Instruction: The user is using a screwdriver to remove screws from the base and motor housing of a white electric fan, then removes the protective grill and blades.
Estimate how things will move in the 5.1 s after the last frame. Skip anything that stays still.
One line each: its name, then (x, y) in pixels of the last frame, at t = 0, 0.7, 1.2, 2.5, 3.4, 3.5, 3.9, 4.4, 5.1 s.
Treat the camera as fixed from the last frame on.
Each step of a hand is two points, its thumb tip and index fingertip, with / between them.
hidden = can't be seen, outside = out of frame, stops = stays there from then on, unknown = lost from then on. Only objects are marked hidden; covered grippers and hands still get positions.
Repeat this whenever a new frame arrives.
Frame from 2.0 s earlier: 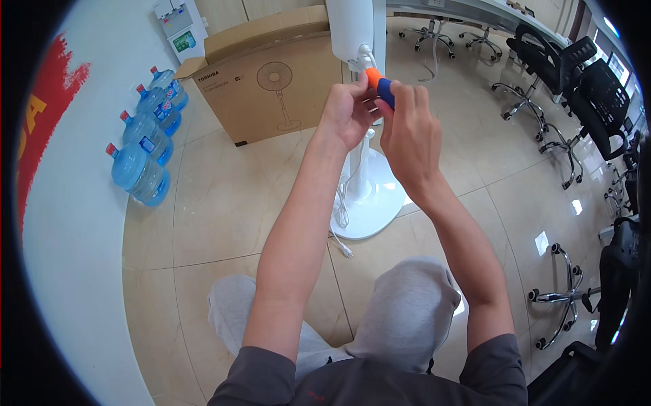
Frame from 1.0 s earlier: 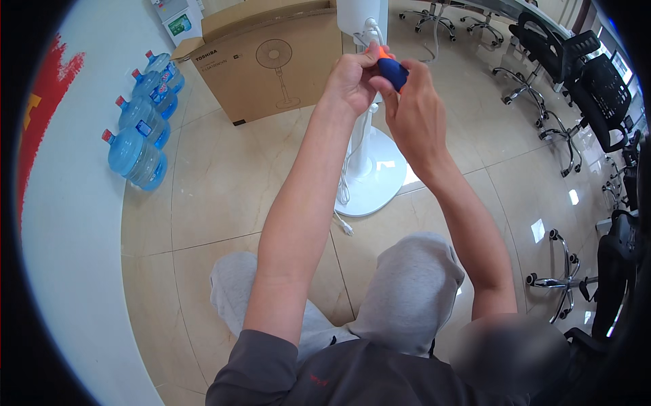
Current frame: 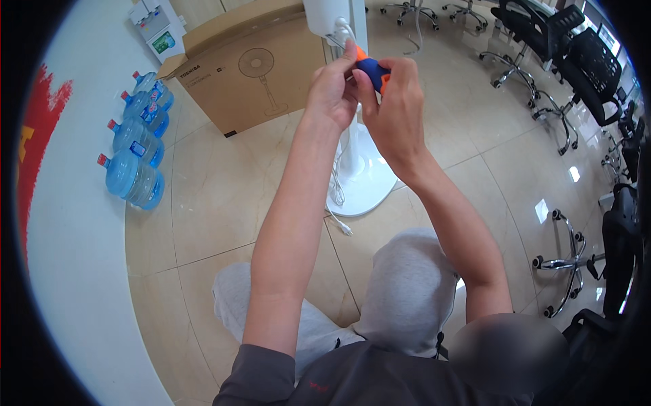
orange and blue screwdriver: (367, 66) (360, 63) (349, 60) (373, 75) (363, 69) (363, 66) (361, 59) (360, 63) (364, 58)
left hand: (348, 42)/(362, 57) (339, 37)/(352, 55) (329, 43)/(348, 53) (288, 3)/outside unknown
right hand: (358, 76)/(383, 67) (356, 66)/(381, 68) (350, 72)/(369, 69) (364, 91)/(385, 83) (355, 81)/(375, 75) (359, 78)/(376, 72) (358, 81)/(364, 76) (355, 71)/(372, 76) (365, 83)/(372, 74)

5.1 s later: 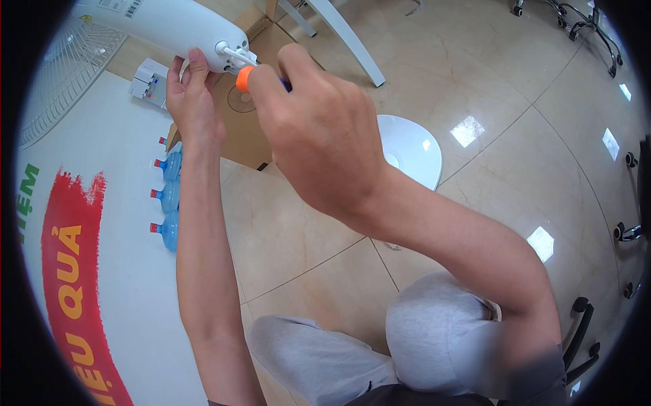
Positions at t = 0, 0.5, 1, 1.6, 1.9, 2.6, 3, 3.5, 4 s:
orange and blue screwdriver: (255, 79) (259, 84) (253, 93) (244, 90) (249, 87) (263, 80) (262, 97) (254, 100) (244, 94)
left hand: (195, 49)/(192, 52) (195, 50)/(189, 49) (192, 50)/(189, 54) (191, 50)/(190, 54) (192, 51)/(192, 53) (198, 50)/(195, 52) (240, 87)/(271, 87) (231, 93)/(261, 78) (215, 95)/(251, 78)
right hand: (282, 106)/(278, 92) (253, 95)/(282, 91) (267, 104)/(285, 99) (268, 115)/(277, 98) (259, 103)/(279, 101) (279, 107)/(276, 98) (280, 126)/(267, 119) (282, 131)/(276, 96) (264, 119)/(270, 97)

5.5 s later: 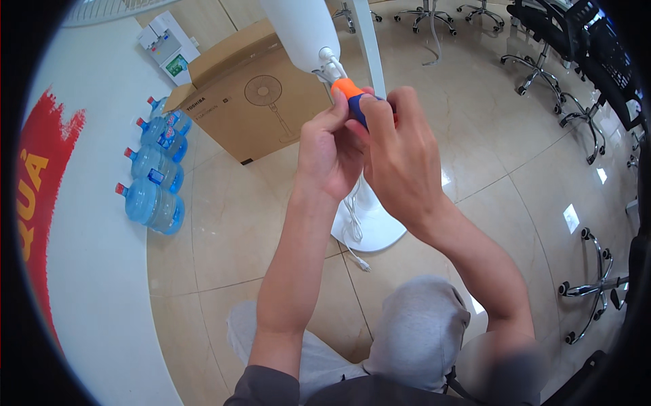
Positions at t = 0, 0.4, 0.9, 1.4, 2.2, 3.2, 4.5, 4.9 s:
orange and blue screwdriver: (353, 98) (361, 107) (359, 109) (367, 105) (372, 100) (372, 106) (366, 99) (356, 104)
left hand: (331, 87)/(360, 91) (337, 87)/(363, 93) (338, 80)/(362, 87) (341, 82)/(361, 88) (351, 81)/(367, 79) (346, 92)/(369, 91) (336, 77)/(359, 92) (332, 81)/(357, 87)
right hand: (361, 126)/(368, 103) (365, 131)/(369, 104) (369, 128)/(366, 110) (381, 136)/(363, 113) (378, 120)/(397, 103) (381, 127)/(392, 110) (366, 123)/(373, 105) (367, 132)/(371, 113)

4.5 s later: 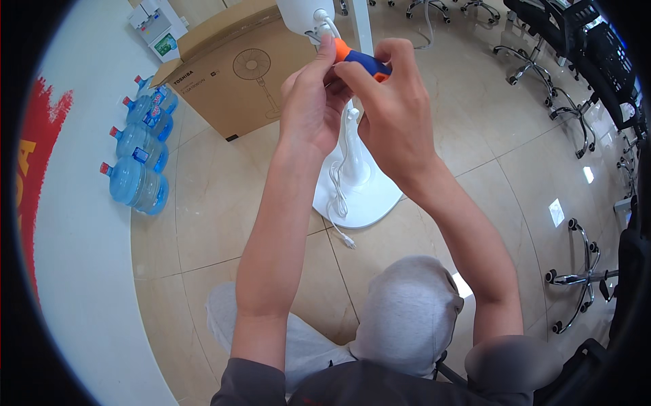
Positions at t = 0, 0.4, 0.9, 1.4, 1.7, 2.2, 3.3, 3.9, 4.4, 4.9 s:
left hand: (324, 38)/(346, 54) (320, 43)/(345, 51) (330, 33)/(356, 44) (321, 39)/(345, 48) (327, 46)/(348, 44) (323, 45)/(345, 49) (307, 41)/(332, 47) (326, 42)/(347, 44) (327, 38)/(348, 48) (326, 40)/(347, 50)
right hand: (353, 82)/(361, 63) (354, 92)/(359, 72) (354, 92)/(370, 64) (364, 77)/(381, 55) (367, 75)/(387, 58) (358, 75)/(387, 70) (350, 82)/(357, 60) (348, 78)/(361, 51) (351, 78)/(370, 56) (360, 82)/(375, 57)

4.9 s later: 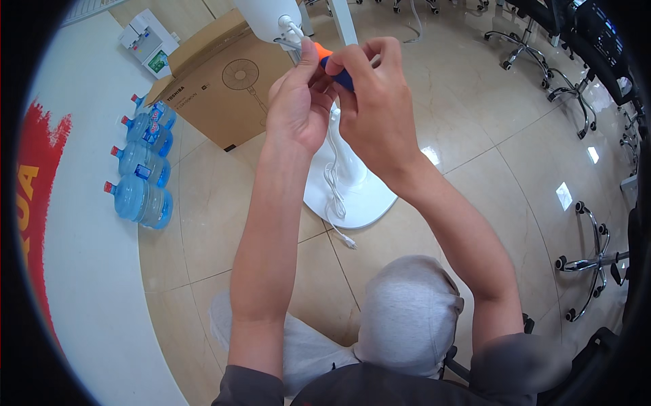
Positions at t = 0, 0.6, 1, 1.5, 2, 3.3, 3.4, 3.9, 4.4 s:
orange and blue screwdriver: (332, 65) (336, 71) (329, 66) (317, 54) (331, 54) (321, 62) (319, 61) (321, 62) (333, 69)
left hand: (299, 45)/(322, 51) (299, 54)/(326, 54) (291, 51)/(317, 52) (283, 45)/(308, 48) (278, 61)/(299, 58) (287, 49)/(317, 45) (287, 50)/(319, 45) (291, 49)/(325, 48) (298, 54)/(319, 48)
right hand: (334, 82)/(345, 55) (333, 88)/(361, 70) (324, 85)/(356, 70) (329, 80)/(344, 60) (338, 71)/(341, 48) (322, 85)/(334, 51) (321, 76)/(332, 48) (328, 80)/(332, 56) (332, 84)/(351, 58)

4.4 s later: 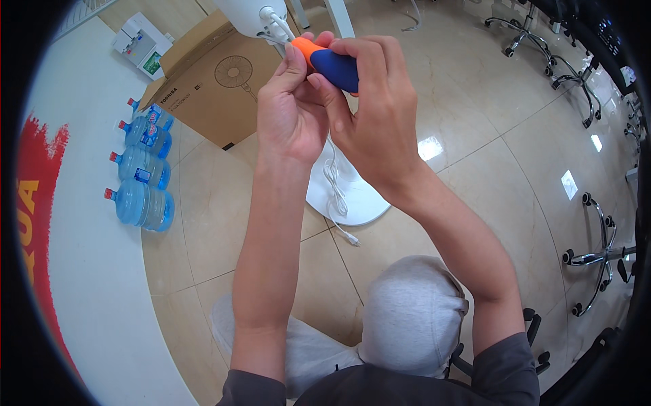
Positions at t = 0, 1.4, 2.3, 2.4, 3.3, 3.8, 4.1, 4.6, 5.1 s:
orange and blue screwdriver: (322, 61) (433, 100) (560, 262) (563, 279) hidden (545, 44) (521, 29) (509, 35) (591, 40)
left hand: (284, 47)/(308, 40) (290, 78)/(301, 86) outside outside outside (374, 110)/(388, 129) (577, 199)/(567, 210) (584, 274)/(580, 266) (592, 38)/(577, 43)
right hand: (322, 78)/(341, 47) (429, 120)/(460, 100) (567, 247)/(555, 258) (569, 267)/(558, 281) unknown

